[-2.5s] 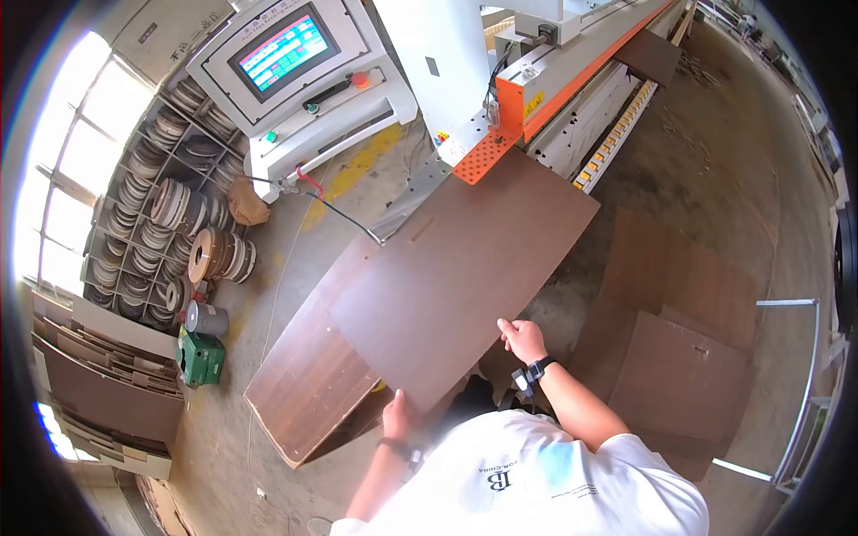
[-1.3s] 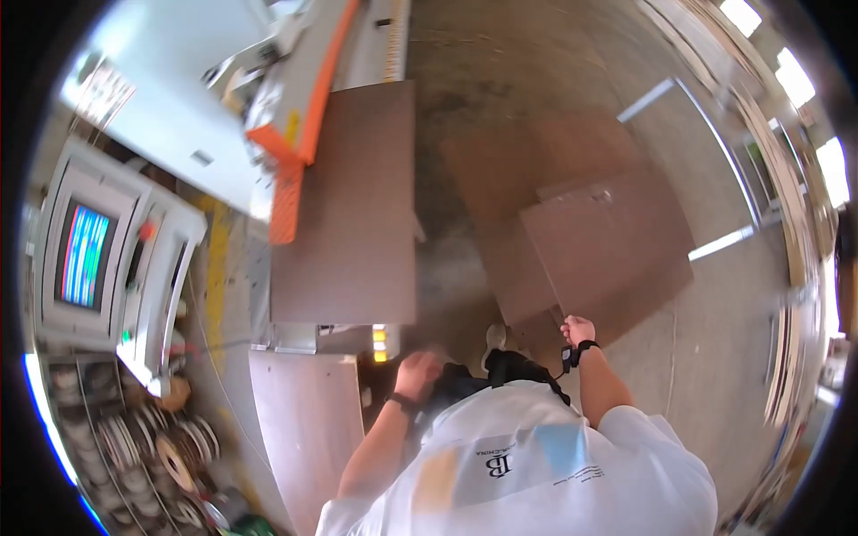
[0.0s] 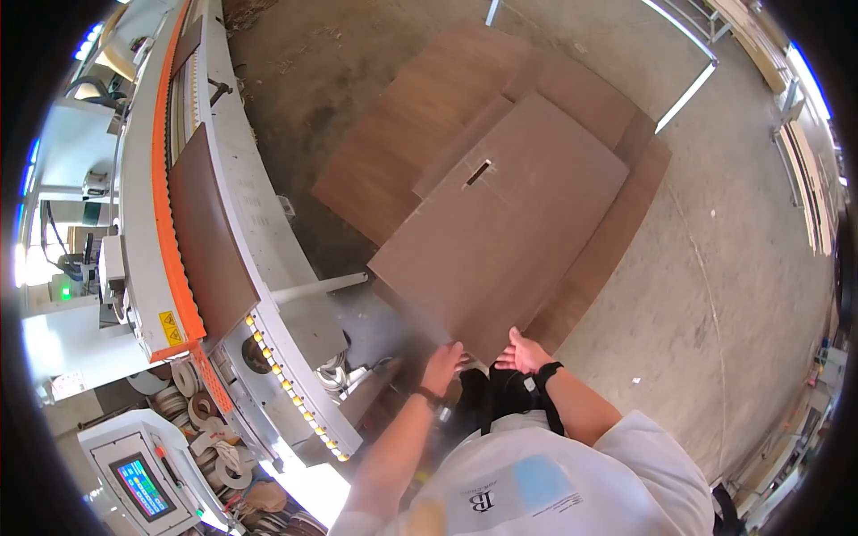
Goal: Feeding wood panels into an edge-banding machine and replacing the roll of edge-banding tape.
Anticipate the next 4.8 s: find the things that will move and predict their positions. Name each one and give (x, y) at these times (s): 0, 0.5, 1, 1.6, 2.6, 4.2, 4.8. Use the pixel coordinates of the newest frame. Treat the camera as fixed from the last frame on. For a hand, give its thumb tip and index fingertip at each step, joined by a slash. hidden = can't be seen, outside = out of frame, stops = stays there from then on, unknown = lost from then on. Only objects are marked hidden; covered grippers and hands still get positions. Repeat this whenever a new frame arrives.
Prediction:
brown wood panel with slot: (503, 221) (419, 337) (343, 429) (293, 486) (280, 495) (126, 304) (126, 304)
left hand: (460, 348)/(463, 347) (387, 398)/(394, 394) (369, 469)/(384, 465) (403, 502)/(408, 491) (411, 492)/(429, 487) (444, 353)/(444, 353) (450, 322)/(445, 321)
right hand: (516, 325)/(499, 336) (546, 292)/(541, 301) (491, 312)/(489, 317) (350, 380)/(350, 370) (351, 430)/(343, 399) (552, 309)/(555, 313) (601, 338)/(598, 338)

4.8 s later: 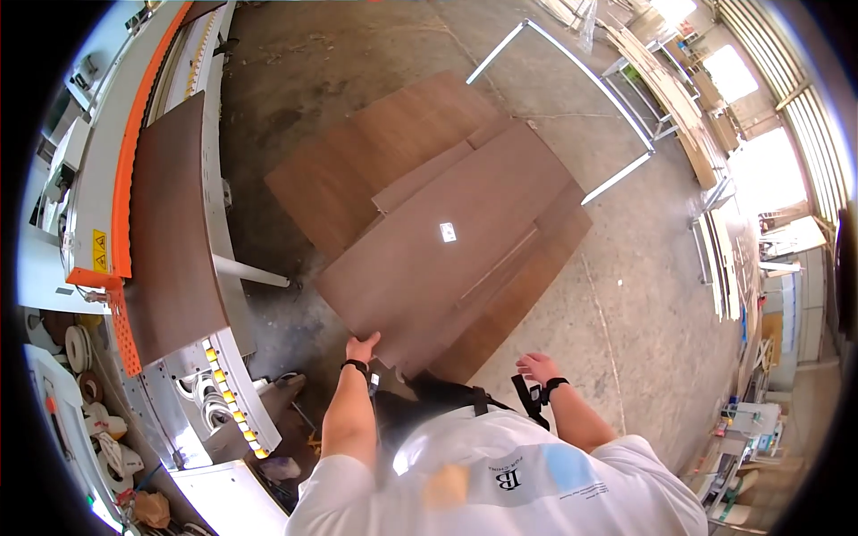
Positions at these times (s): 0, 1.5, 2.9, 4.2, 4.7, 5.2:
long brown panel with white label: (449, 241) (321, 408) (257, 523) (232, 452) (209, 414) (196, 359)
left hand: (375, 333)/(367, 334) (310, 523)/(316, 513) outside outside (327, 521)/(337, 514) (339, 496)/(346, 489)
right hand: (523, 356)/(519, 359) (420, 310)/(414, 313) (256, 426)/(283, 428) (224, 350)/(252, 356) (278, 457)/(302, 454) (275, 448)/(299, 448)

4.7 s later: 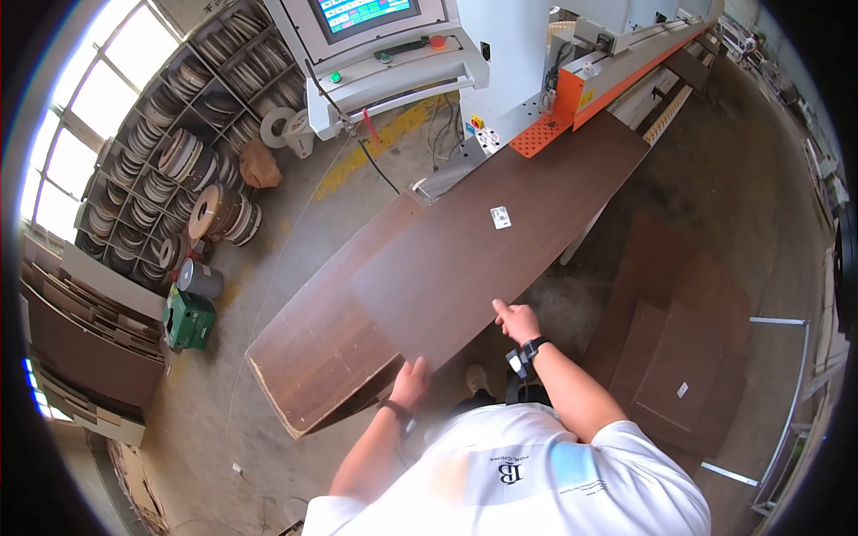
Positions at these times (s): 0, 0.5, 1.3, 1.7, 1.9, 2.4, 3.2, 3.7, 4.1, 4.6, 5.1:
long brown panel with white label: (501, 228) (527, 206) (680, 89) stops
small square brown panel with white label: (684, 368) (684, 368) (684, 368) (684, 368) (684, 368) (677, 379) (658, 404) (635, 326) (580, 264) (544, 226) (544, 224)
left hand: (421, 358)/(427, 367) (459, 365)/(459, 370) (495, 386)/(488, 386) (523, 379)/(514, 378) (527, 377)/(517, 375) (537, 376)/(525, 377) (621, 372)/(614, 377) (564, 327)/(564, 329) (498, 304)/(502, 311) (438, 290)/(442, 293) (442, 289)/(443, 293)
right hand: (497, 300)/(500, 322) (503, 296)/(506, 317) (612, 366)/(606, 371) (625, 418)/(614, 424) (630, 414)/(617, 430) (624, 437)/(608, 435) (592, 483)/(574, 487) (619, 416)/(610, 431) (602, 343)/(604, 356) (559, 304)/(566, 316) (562, 304)/(560, 320)

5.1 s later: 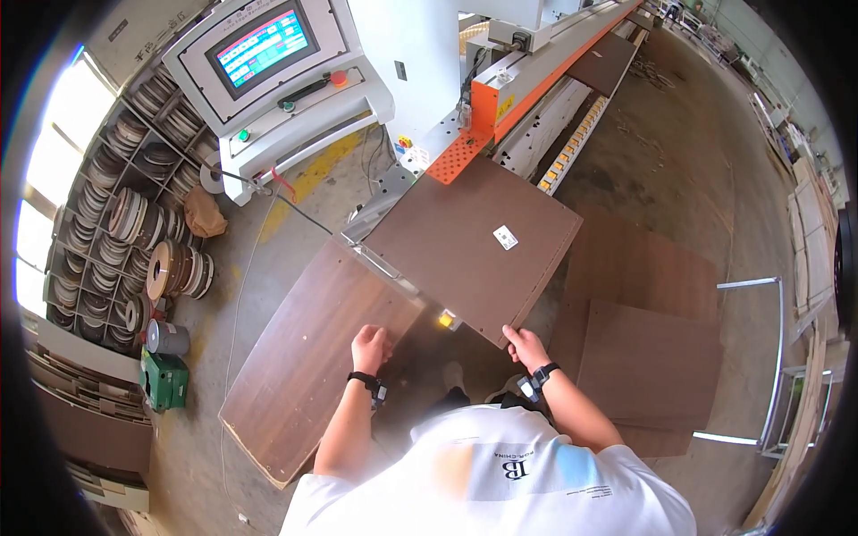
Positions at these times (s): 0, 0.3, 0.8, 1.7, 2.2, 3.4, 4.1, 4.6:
small square brown panel with white label: (476, 248) (475, 247) (485, 229) (631, 70) stops
large brown panel with corner holes: (650, 366) (650, 366) (650, 366) (650, 366) (629, 373) (619, 370) (586, 353) (557, 343)
left hand: (383, 331)/(385, 333) (383, 331)/(384, 334) (382, 333)/(383, 336) (462, 378)/(461, 380) (481, 391)/(478, 394) (507, 397)/(502, 396) (486, 361)/(484, 359) (419, 363)/(425, 372)
right hand: (505, 327)/(507, 341) (498, 330)/(506, 346) (512, 311)/(517, 329) (582, 387)/(573, 391) (573, 415)/(554, 419) (553, 422)/(534, 417) (589, 416)/(576, 415) (589, 407)/(578, 409)

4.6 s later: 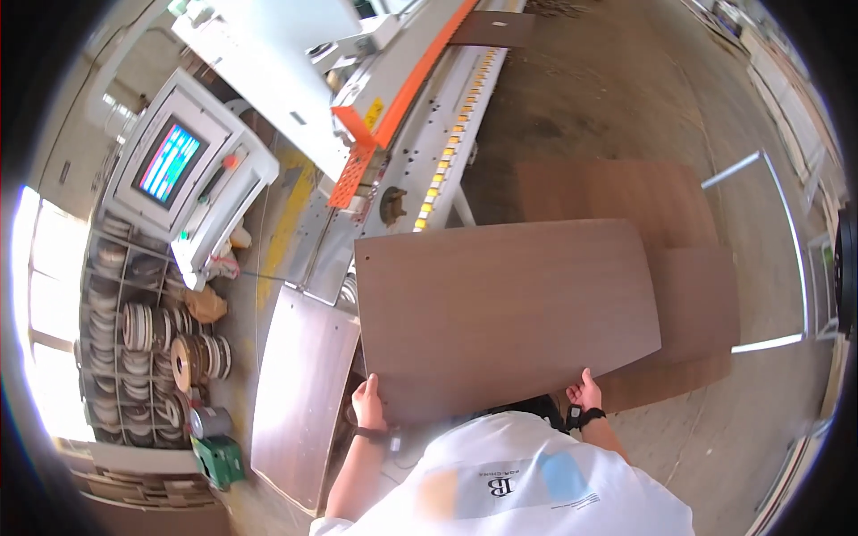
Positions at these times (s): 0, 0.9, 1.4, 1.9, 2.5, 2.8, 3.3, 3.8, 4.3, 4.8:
large brown panel with corner holes: (507, 315) (374, 332) (372, 319) (395, 283) (412, 248) (410, 221) (490, 66) stops
large brown panel with corner holes: (694, 301) (694, 301) (694, 301) (694, 301) (694, 301) (694, 301) (694, 301) (627, 317) (628, 317) (620, 329)
left hand: (375, 374)/(385, 381) (359, 468)/(368, 462) (362, 460)/(373, 455) (374, 420)/(385, 412) (398, 358)/(412, 361) (429, 344)/(438, 349) (501, 379)/(498, 380) (533, 347)/(522, 344) (519, 362)/(514, 361) (467, 376)/(466, 373)
right hand: (587, 367)/(577, 372) (464, 316)/(469, 323) (458, 292)/(465, 302) (475, 247)/(477, 258) (593, 339)/(590, 342) (614, 388)/(616, 386) (612, 438)/(605, 439) (600, 502)/(595, 503) (607, 456)/(602, 457) (624, 392)/(614, 392)

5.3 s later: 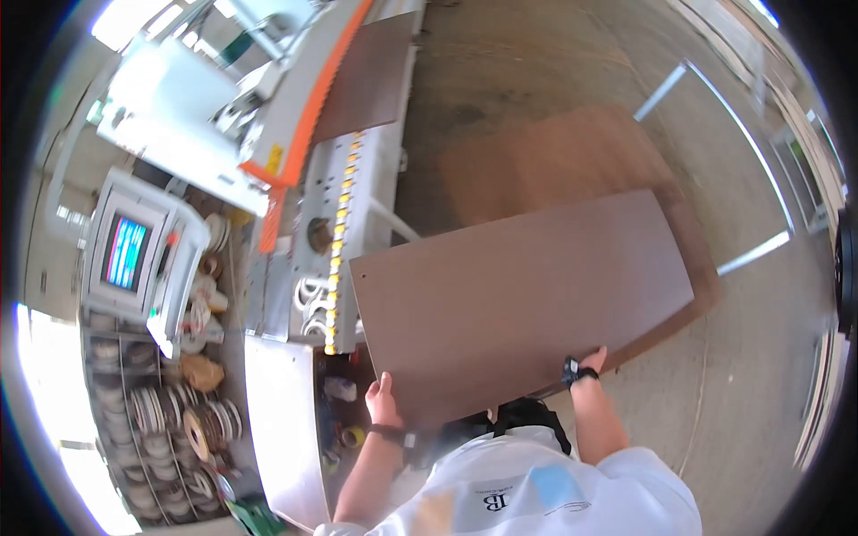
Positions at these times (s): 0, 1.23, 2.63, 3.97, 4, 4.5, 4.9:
large brown panel with corner holes: (516, 301) (319, 405) (312, 381) (322, 314) (321, 311) (319, 280) (317, 241)
left hand: (382, 376)/(390, 379) (368, 527)/(383, 521) (378, 526)/(392, 524) (365, 448)/(381, 448) (368, 449)/(383, 450) (409, 476)/(412, 475) (408, 454)/(412, 452)
right hand: (603, 343)/(585, 335) (393, 382)/(399, 390) (378, 350)/(397, 364) (378, 375)/(398, 384) (378, 379)/(398, 387) (378, 371)/(397, 382) (374, 326)/(395, 338)

